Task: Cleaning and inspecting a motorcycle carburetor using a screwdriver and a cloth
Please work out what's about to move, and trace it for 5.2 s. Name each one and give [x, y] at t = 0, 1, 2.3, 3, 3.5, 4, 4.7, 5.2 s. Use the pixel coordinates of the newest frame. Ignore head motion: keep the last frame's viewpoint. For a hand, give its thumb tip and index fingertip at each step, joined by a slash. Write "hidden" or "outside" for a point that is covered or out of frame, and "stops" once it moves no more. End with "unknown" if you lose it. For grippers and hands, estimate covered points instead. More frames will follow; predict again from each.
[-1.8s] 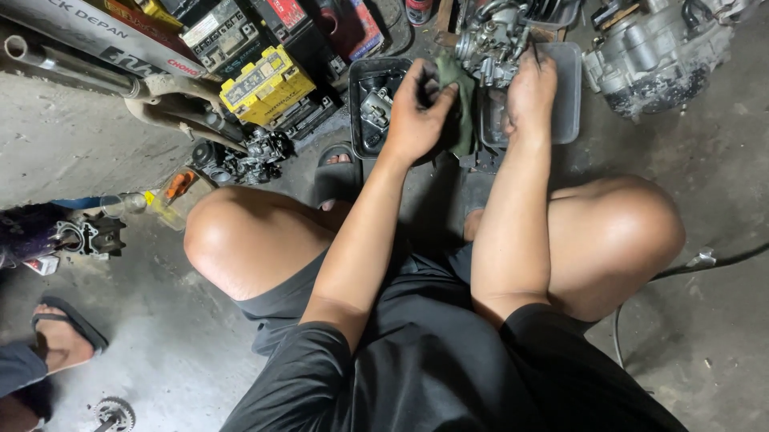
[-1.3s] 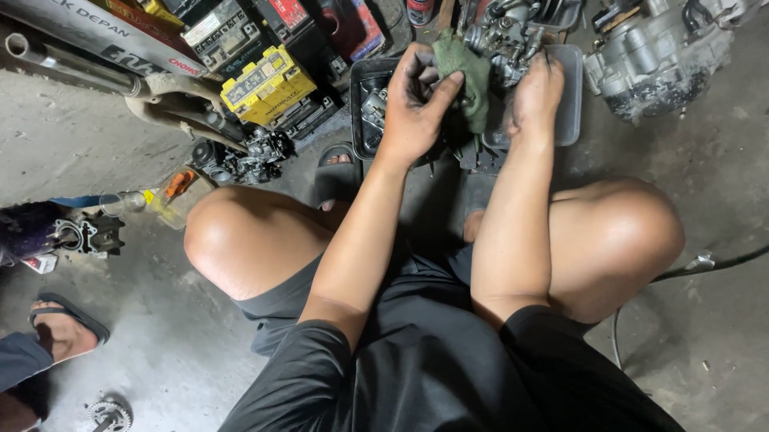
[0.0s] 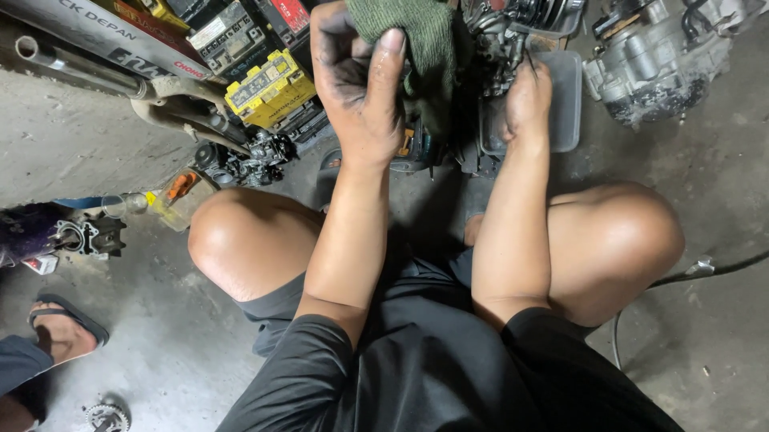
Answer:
silver metal carburetor: [497, 50] [501, 72] [471, 8] [428, 61] [386, 53] [385, 61] [412, 66] [373, 55]
green cloth: [423, 50] hidden [503, 61] [486, 85] [441, 60] [457, 73] [469, 69] [483, 65]
right hand: [524, 55]/[518, 53] [510, 55]/[495, 40] [496, 63]/[490, 52] [489, 74]/[483, 72] [470, 84]/[473, 78] [514, 62]/[506, 32] [505, 43]/[529, 14] [574, 33]/[576, 31]

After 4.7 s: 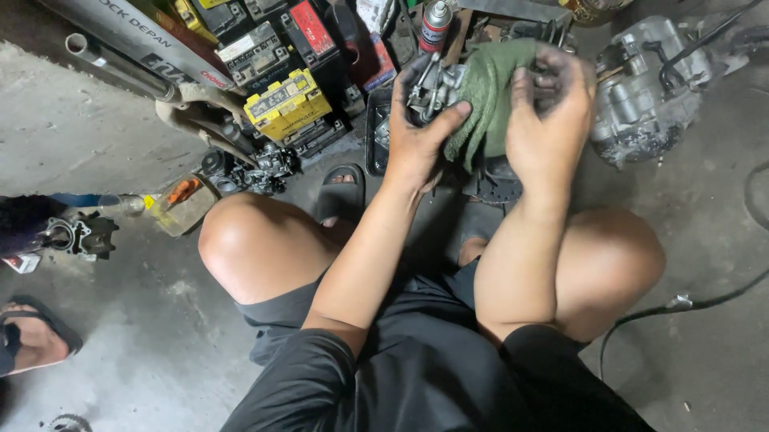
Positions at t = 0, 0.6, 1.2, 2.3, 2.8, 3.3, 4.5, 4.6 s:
silver metal carburetor: [439, 89] [405, 76] [402, 73] [416, 75] [421, 84] [462, 75] [457, 86] [445, 89]
green cloth: [490, 96] [499, 95] [463, 100] [446, 95] [449, 77] [494, 110] [488, 52] [476, 59]
left hand: [467, 113]/[432, 61] [427, 95]/[386, 48] [421, 81]/[386, 50] [402, 78]/[409, 55] [415, 80]/[404, 54] [381, 95]/[400, 28] [480, 123]/[422, 59] [482, 129]/[437, 62]
right hand: [523, 77]/[546, 55] [580, 76]/[581, 75] [511, 98]/[525, 98] [425, 143]/[428, 105] [435, 96]/[441, 73] [450, 114]/[498, 62] [461, 132]/[495, 69] [457, 141]/[481, 72]

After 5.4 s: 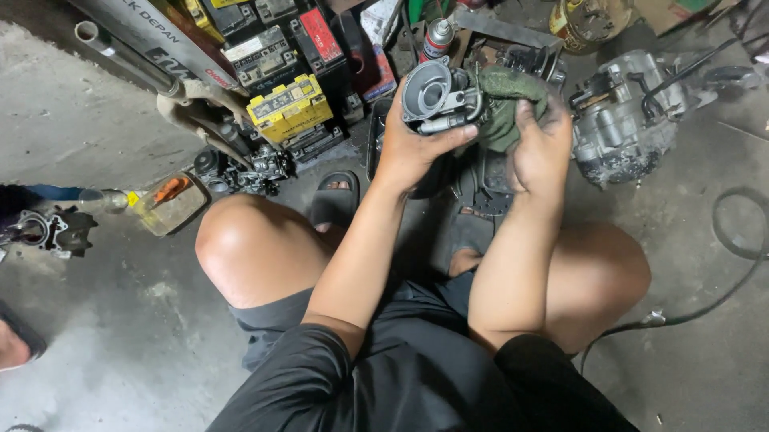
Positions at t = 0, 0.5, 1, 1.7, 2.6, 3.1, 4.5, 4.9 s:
silver metal carburetor: [440, 98] [448, 105] [464, 130] [461, 129] [457, 134] [478, 142] [464, 122] [465, 122]
green cloth: [507, 101] [539, 104] [522, 142] [543, 119] [493, 121] [534, 121] [471, 134] [469, 135]
left hand: [470, 136]/[441, 78] [470, 146]/[449, 85] [487, 173]/[472, 92] [474, 177]/[466, 93] [472, 169]/[466, 93] [477, 183]/[487, 110] [457, 143]/[472, 82] [466, 137]/[475, 89]
right hand: [520, 106]/[529, 78] [555, 110]/[588, 82] [550, 106]/[552, 105] [600, 105]/[581, 95] [487, 145]/[490, 110] [535, 121]/[554, 105] [449, 157]/[467, 132] [437, 165]/[461, 136]

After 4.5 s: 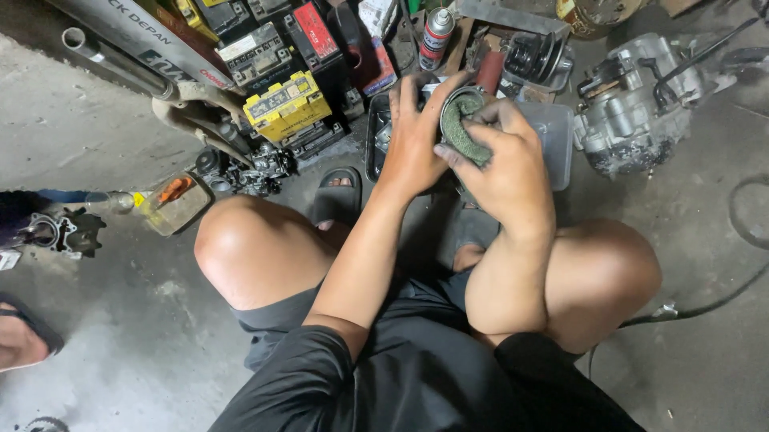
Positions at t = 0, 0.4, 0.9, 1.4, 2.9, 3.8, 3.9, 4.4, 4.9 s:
silver metal carburetor: [459, 114] [459, 114] [445, 111] [444, 126] [464, 110] [434, 100] [429, 98] [440, 105] [433, 100]
green cloth: [465, 127] [463, 127] [516, 122] [464, 126] [496, 117] [491, 110] [474, 110] [478, 126] [478, 112]
left hand: [452, 135]/[465, 72] [461, 129]/[469, 79] [442, 146]/[443, 75] [444, 153]/[456, 94] [457, 142]/[462, 61] [423, 89]/[399, 70] [420, 87]/[395, 70] [448, 112]/[419, 69] [440, 99]/[420, 70]
right hand: [443, 151]/[461, 125] [431, 160]/[455, 129] [517, 108]/[548, 94] [468, 131]/[466, 98] [470, 135]/[506, 76] [498, 106]/[510, 67] [475, 118]/[484, 71] [491, 100]/[501, 79] [465, 119]/[481, 78]

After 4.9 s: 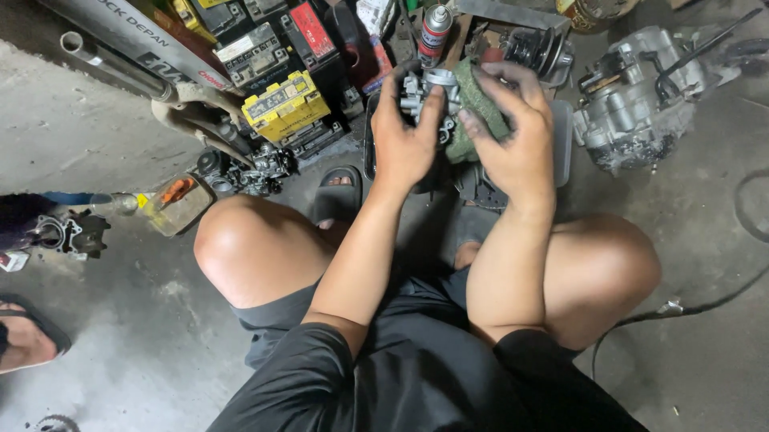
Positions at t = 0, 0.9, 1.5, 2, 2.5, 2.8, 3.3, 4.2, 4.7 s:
silver metal carburetor: [430, 98] [460, 107] [440, 95] [438, 98] [432, 94] [441, 100] [441, 99] [430, 91] [435, 93]
green cloth: [476, 110] [502, 102] [485, 105] [484, 99] [475, 114] [477, 125] [475, 132] [472, 128] [472, 118]
left hand: [438, 98]/[417, 69] [471, 137]/[446, 62] [456, 108]/[428, 61] [448, 106]/[427, 59] [430, 98]/[408, 63] [449, 117]/[434, 59] [452, 119]/[430, 62] [437, 103]/[408, 58] [453, 122]/[421, 56]
right hand: [463, 117]/[478, 76] [506, 95]/[499, 82] [477, 83]/[523, 68] [468, 101]/[479, 81] [465, 121]/[469, 93] [478, 120]/[472, 91] [479, 135]/[464, 119] [490, 139]/[464, 110] [488, 137]/[468, 102]

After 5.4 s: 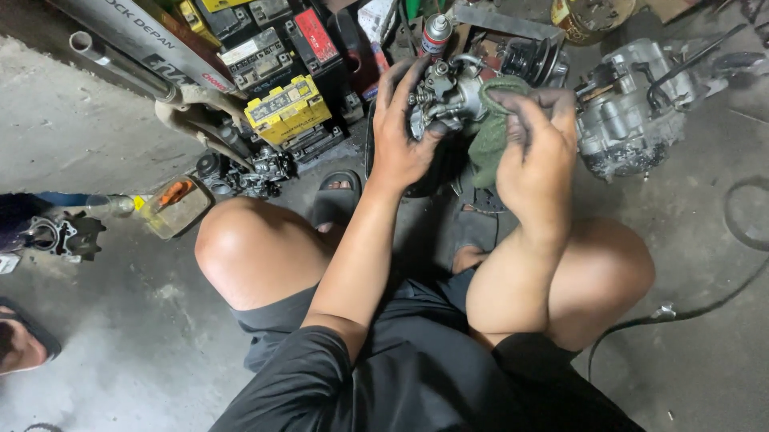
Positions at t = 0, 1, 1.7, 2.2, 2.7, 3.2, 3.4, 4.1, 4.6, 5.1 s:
silver metal carburetor: [447, 96] [445, 108] [441, 114] [442, 111] [442, 109] [443, 114] [454, 127] [458, 131] [447, 149] [438, 159]
green cloth: [495, 125] [481, 139] [503, 131] [487, 152] [485, 140] [510, 143] [513, 137] [527, 122] [500, 161] [500, 176]
left hand: [451, 128]/[426, 62] [454, 125]/[429, 70] [434, 110]/[426, 76] [441, 112]/[426, 76] [450, 116]/[433, 79] [431, 113]/[422, 80] [443, 130]/[444, 91] [456, 142]/[456, 96] [419, 125]/[435, 119] [422, 125]/[429, 123]
right hand: [509, 126]/[493, 97] [504, 139]/[477, 104] [533, 118]/[530, 84] [510, 139]/[498, 124] [498, 141]/[482, 120] [549, 123]/[549, 106] [537, 117]/[527, 97] [547, 117]/[560, 78] [498, 161]/[482, 139] [469, 185]/[477, 156]

